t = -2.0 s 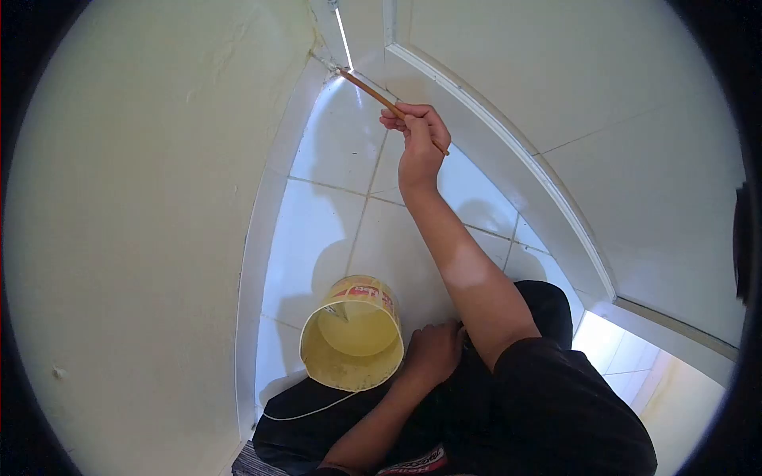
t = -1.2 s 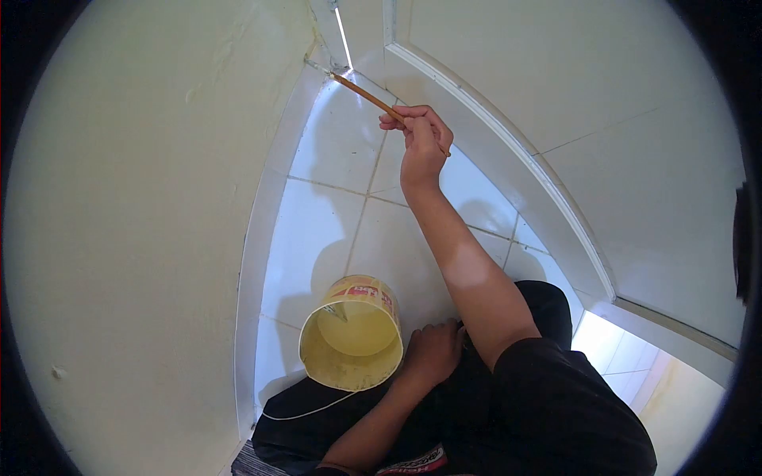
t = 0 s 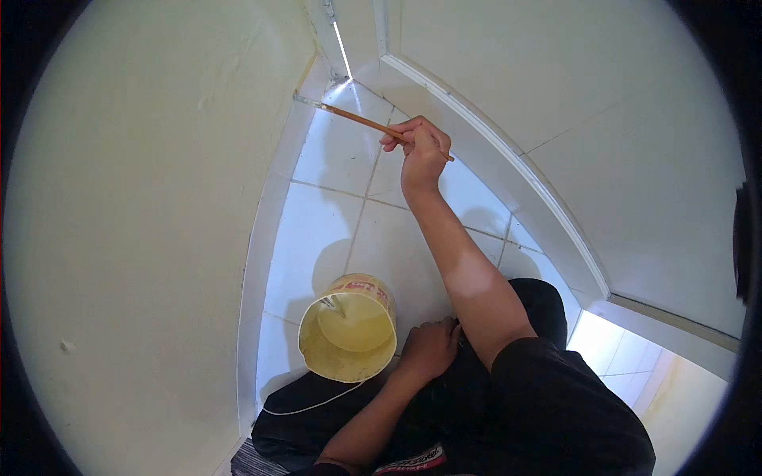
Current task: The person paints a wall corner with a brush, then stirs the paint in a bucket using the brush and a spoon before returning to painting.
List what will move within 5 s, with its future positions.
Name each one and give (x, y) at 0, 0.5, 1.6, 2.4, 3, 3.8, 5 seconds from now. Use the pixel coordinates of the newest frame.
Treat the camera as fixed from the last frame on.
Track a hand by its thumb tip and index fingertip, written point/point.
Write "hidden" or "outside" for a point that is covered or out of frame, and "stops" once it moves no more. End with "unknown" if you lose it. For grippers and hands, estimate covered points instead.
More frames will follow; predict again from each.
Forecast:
long wooden-handled paintbrush: (374, 125) (375, 140) (418, 327) (420, 327) (420, 325) (437, 350) (397, 367)
right hand: (411, 131)/(393, 131) (413, 132)/(395, 145) (473, 295)/(459, 301) (477, 299)/(467, 306) (475, 308)/(461, 308) (481, 346)/(474, 339) (416, 372)/(410, 366)

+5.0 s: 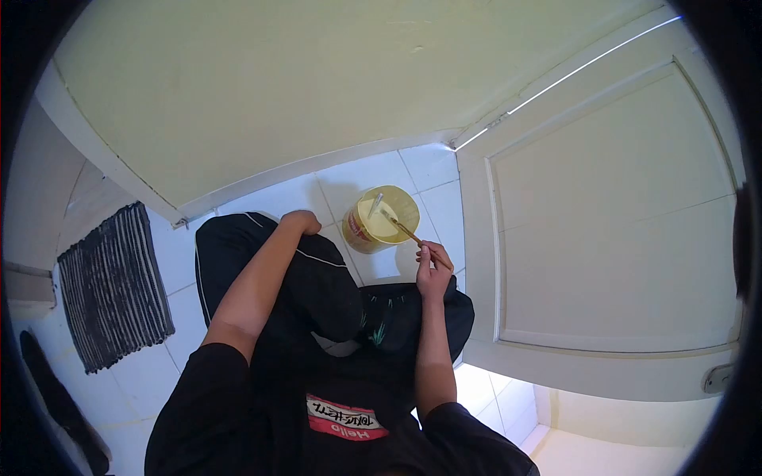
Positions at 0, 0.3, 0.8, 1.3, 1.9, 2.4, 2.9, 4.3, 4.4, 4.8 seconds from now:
long wooden-handled paintbrush: (417, 239) (419, 242) (419, 243) (418, 242) (445, 248) (442, 245) (438, 247) (440, 252) (443, 257) (450, 253)
right hand: (425, 247)/(422, 245) (425, 247)/(422, 246) (425, 248)/(421, 246) (426, 248)/(423, 247) (454, 251)/(451, 251) (451, 254)/(448, 251) (448, 255)/(449, 253) (458, 266)/(454, 261) (461, 266)/(454, 263) (472, 265)/(463, 265)

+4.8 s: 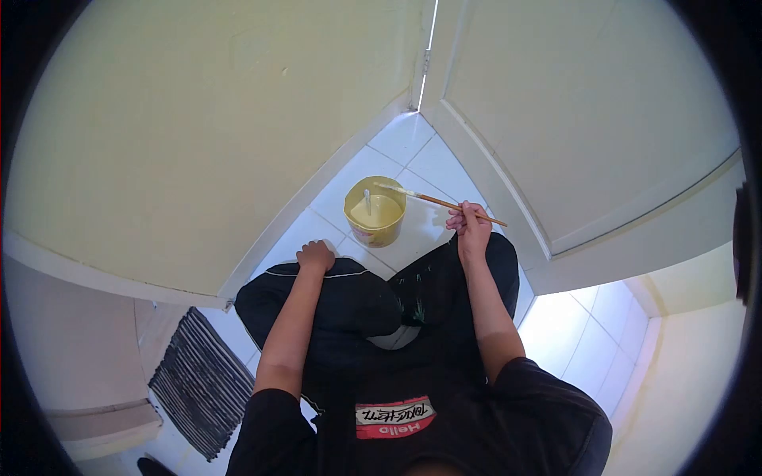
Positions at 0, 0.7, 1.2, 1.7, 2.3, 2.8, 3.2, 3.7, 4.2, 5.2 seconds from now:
long wooden-handled paintbrush: (442, 203) (459, 113) (444, 103) (440, 109) stops
left hand: (329, 254)/(319, 247) (351, 226)/(342, 202) (344, 224)/(337, 204) unknown
right hand: (468, 202)/(461, 207) (464, 112)/(461, 115) (449, 110)/(447, 110) (445, 113)/(442, 111) stops

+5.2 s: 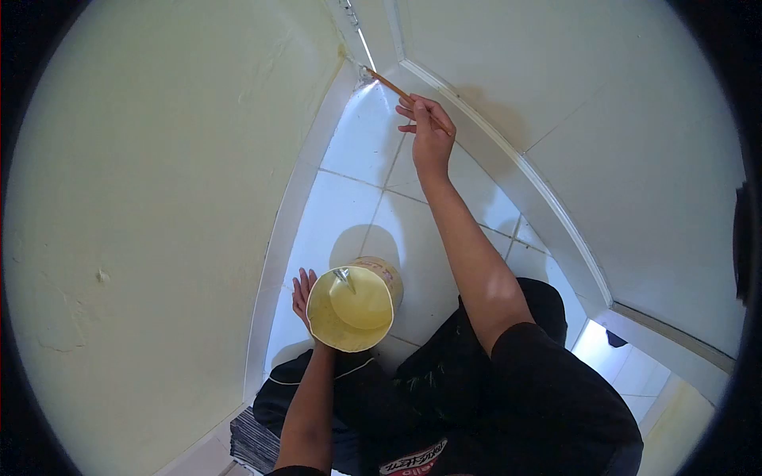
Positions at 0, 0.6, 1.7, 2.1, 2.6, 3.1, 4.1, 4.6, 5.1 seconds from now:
right hand: (420, 102)/(410, 98) (421, 104)/(412, 101) (425, 109)/(413, 107) (426, 112)/(414, 110) (427, 113)/(413, 113) (428, 104)/(418, 98) (423, 109)/(411, 104) (437, 110)/(423, 107) (424, 101)/(410, 98)

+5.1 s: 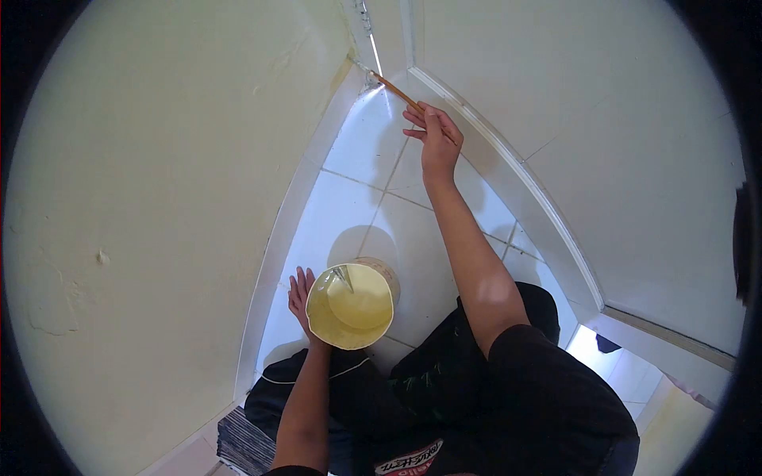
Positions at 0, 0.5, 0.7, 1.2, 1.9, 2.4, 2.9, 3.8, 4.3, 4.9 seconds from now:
long wooden-handled paintbrush: (405, 96) (409, 96) (403, 101) (402, 103) (408, 106) (399, 118) (403, 113) (410, 122) (402, 123) (390, 131)
right hand: (431, 108)/(417, 103) (436, 107)/(422, 104) (433, 110)/(418, 107) (434, 113)/(419, 110) (440, 116)/(426, 112) (436, 123)/(419, 122) (440, 121)/(423, 119) (448, 129)/(433, 127) (422, 136)/(418, 131) (409, 140)/(404, 136)

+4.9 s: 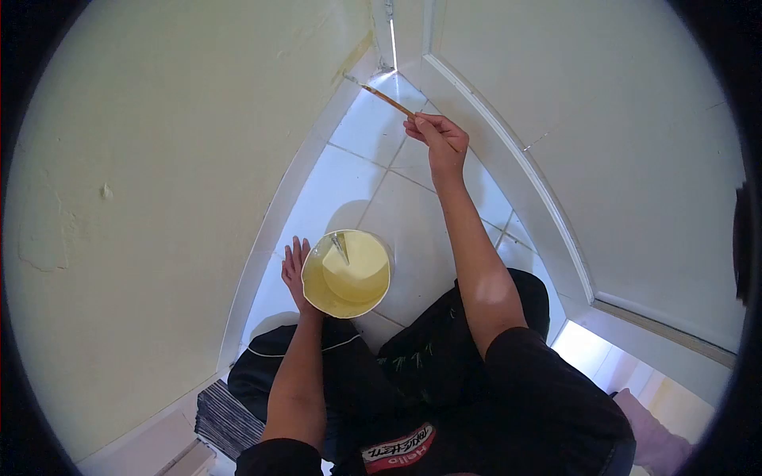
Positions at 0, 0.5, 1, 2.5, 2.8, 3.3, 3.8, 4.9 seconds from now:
long wooden-handled paintbrush: (402, 108) (405, 105) (411, 103) (417, 107) (414, 102) (419, 210) (425, 255) (390, 276)
left hand: (320, 263)/(305, 241) (322, 263)/(305, 241) (321, 262)/(305, 242) (320, 263)/(305, 241) (322, 265)/(303, 243) (324, 266)/(303, 243) (307, 326)/(297, 324) (311, 314)/(303, 314)
right hand: (420, 118)/(416, 115) (425, 115)/(420, 113) (431, 113)/(426, 112) (443, 108)/(438, 112) (470, 85)/(447, 93) (466, 206)/(462, 206) (435, 245)/(427, 247) (384, 275)/(389, 272)

